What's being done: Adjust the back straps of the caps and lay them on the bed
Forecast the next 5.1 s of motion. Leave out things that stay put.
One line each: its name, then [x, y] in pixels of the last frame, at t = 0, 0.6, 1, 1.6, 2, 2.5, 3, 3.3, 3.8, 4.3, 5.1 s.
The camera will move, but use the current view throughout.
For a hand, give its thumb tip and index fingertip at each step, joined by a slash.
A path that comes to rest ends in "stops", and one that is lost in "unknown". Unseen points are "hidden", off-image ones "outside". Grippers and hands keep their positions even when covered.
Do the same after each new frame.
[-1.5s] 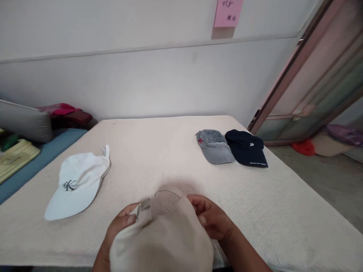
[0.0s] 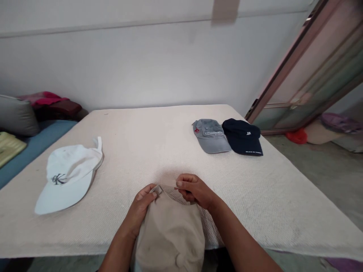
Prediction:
beige baseball cap: [170, 230] [170, 232] [171, 234] [172, 236] [172, 236] [172, 237] [174, 238] [173, 239] [174, 241] stops
left hand: [160, 191]/[161, 189] [161, 192]/[163, 191] [162, 193]/[164, 194] [165, 194]/[165, 192] [164, 194]/[164, 192] [164, 194]/[164, 193] [165, 196]/[166, 196] [165, 198]/[166, 201] [165, 199]/[166, 202] [167, 200]/[167, 203] [170, 202]/[170, 201]
right hand: [178, 183]/[181, 188] [178, 188]/[179, 194] [178, 190]/[181, 196] [183, 186]/[184, 186] [176, 188]/[179, 195] [175, 187]/[178, 193] [176, 193]/[179, 196] [176, 196]/[179, 197] stops

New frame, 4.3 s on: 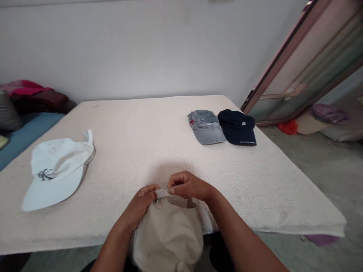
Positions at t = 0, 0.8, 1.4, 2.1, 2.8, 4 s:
left hand: [160, 191]/[161, 194] [164, 193]/[163, 193] [164, 193]/[164, 193] [165, 196]/[164, 196] [164, 191]/[167, 190] [167, 192]/[167, 189]
right hand: [170, 190]/[172, 191] [169, 188]/[172, 190] [171, 192]/[173, 192] [169, 191]/[170, 192] [171, 183]/[174, 186] [171, 186]/[174, 188]

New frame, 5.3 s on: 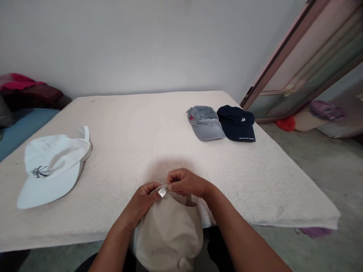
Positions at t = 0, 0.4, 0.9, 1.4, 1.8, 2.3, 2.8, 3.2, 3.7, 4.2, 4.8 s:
beige baseball cap: [170, 230] [169, 230] [170, 232] [169, 232] [169, 234] [170, 235] [170, 234] [170, 234] [169, 234] [170, 236] [169, 239]
left hand: [164, 191]/[165, 189] [162, 191]/[164, 188] [162, 192]/[166, 189] [163, 192]/[164, 193] [163, 191]/[164, 194] [162, 190]/[164, 194] [162, 191]/[166, 188] [164, 195]/[167, 193] [162, 193]/[163, 190] [166, 197]/[166, 196] [161, 201]/[166, 195]
right hand: [167, 188]/[170, 188] [165, 186]/[164, 186] [166, 190]/[167, 189] [167, 188]/[168, 187] [169, 190]/[170, 188] [167, 191]/[167, 188] [168, 181]/[164, 186] [169, 190]/[165, 186] [172, 184]/[174, 191] [170, 193]/[171, 193] [168, 191]/[163, 191]

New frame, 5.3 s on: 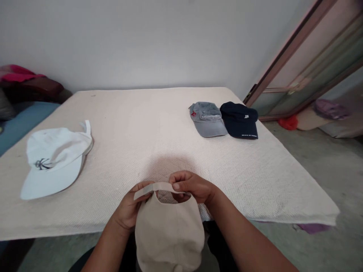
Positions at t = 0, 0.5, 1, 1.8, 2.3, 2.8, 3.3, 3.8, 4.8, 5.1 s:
beige baseball cap: [170, 230] [174, 229] [174, 234] [183, 229] [183, 231] [183, 231] [183, 231] [182, 229] [178, 225] [178, 225]
left hand: [152, 193]/[155, 185] [158, 195]/[162, 187] [158, 202]/[161, 206] [170, 195]/[172, 193] [170, 198]/[171, 198] [168, 195]/[171, 196] [169, 196]/[167, 198] [171, 197]/[170, 200] [167, 197]/[168, 199] [168, 195]/[168, 200]
right hand: [174, 188]/[175, 190] [175, 179]/[180, 183] [174, 194]/[177, 202] [177, 185]/[179, 195] [173, 190]/[179, 198] [172, 190]/[179, 198] [172, 192]/[179, 197] [171, 197]/[178, 200] [168, 197]/[174, 200] [167, 198]/[174, 200]

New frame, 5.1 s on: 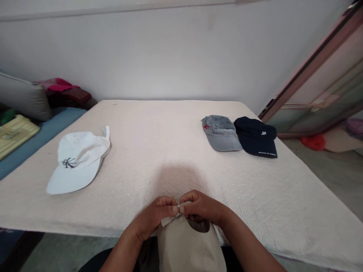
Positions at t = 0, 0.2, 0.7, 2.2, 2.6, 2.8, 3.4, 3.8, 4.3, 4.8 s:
beige baseball cap: [190, 243] [190, 243] [190, 240] [183, 245] [183, 241] [186, 230] [161, 203] [170, 197] [149, 176] [167, 152]
left hand: [180, 208]/[179, 213] [180, 208]/[180, 213] [179, 207]/[179, 212] [171, 209]/[171, 220] [166, 199]/[173, 206] [166, 194]/[175, 196] [130, 173]/[139, 164] [146, 174]/[151, 171] [131, 167]/[134, 160] [134, 172]/[140, 170]
right hand: [179, 211]/[186, 214] [180, 211]/[185, 214] [179, 208]/[185, 213] [188, 197]/[190, 201] [197, 194]/[193, 196] [199, 173]/[199, 176] [192, 179]/[184, 177] [195, 170]/[195, 168] [186, 189]/[178, 185] [193, 168]/[191, 165]

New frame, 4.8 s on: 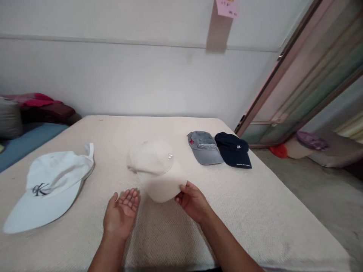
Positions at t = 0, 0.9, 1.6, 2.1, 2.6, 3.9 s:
beige baseball cap: [155, 169] [174, 145] stops
white CK logo cap: [52, 187] [52, 187] [52, 187] [52, 187] [53, 180] [103, 163]
left hand: [120, 194]/[127, 191] [125, 197]/[125, 196] [48, 232]/[38, 233] [40, 228]/[34, 231] [47, 215]/[41, 219] [109, 204]/[108, 195]
right hand: [181, 185]/[178, 181] [180, 160]/[182, 162] [173, 175]/[173, 175] [173, 175]/[173, 175] [173, 175]/[173, 175] [175, 182]/[174, 181]

